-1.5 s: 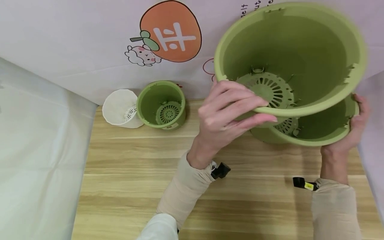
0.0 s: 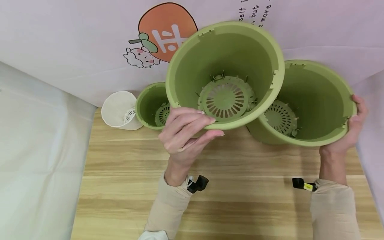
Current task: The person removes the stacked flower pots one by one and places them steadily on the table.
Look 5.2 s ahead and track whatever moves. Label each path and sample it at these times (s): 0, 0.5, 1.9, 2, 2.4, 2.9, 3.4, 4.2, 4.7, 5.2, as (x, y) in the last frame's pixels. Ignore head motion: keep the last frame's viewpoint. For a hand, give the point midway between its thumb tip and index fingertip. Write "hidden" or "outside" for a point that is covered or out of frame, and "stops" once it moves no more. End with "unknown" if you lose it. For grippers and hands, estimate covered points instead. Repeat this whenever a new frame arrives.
medium green plastic flower pot: (226, 79) (218, 82) (215, 95) (215, 95) (215, 97) (214, 99) (214, 102) stops

